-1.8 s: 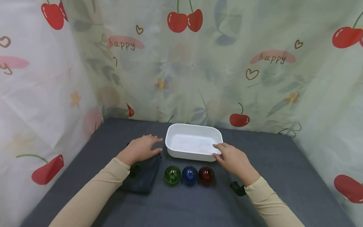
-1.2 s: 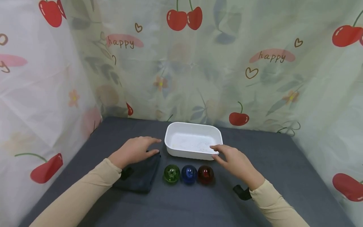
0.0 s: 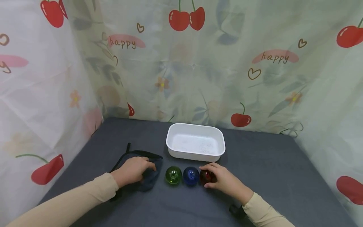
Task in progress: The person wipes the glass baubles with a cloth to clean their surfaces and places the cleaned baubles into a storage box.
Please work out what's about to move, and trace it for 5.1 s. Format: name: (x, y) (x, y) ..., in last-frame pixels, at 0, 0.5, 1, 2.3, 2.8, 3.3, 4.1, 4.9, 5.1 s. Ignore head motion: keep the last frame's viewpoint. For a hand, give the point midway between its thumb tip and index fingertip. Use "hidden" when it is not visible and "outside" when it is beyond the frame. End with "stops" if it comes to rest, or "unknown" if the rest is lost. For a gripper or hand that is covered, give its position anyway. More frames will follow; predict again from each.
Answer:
dark gray cloth: (147, 175) (147, 168) (167, 135) (182, 155) (183, 153) (185, 155) (183, 155) stops
red glass bauble: (208, 177) (209, 176) (210, 140) (195, 147) (196, 145) (196, 147) (195, 147) (194, 146) (195, 150)
left hand: (151, 171) (148, 159) (163, 126) (185, 141) stops
right hand: (201, 174) (203, 173) (207, 140) (193, 147) (194, 146) (193, 147) stops

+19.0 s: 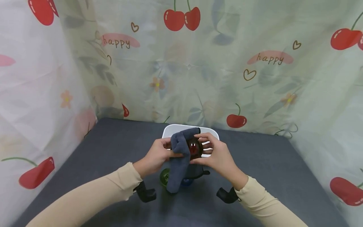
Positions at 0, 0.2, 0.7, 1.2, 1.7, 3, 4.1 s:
right hand: (192, 148) (193, 148) (189, 152) (190, 150) (187, 154) (189, 149) (189, 149)

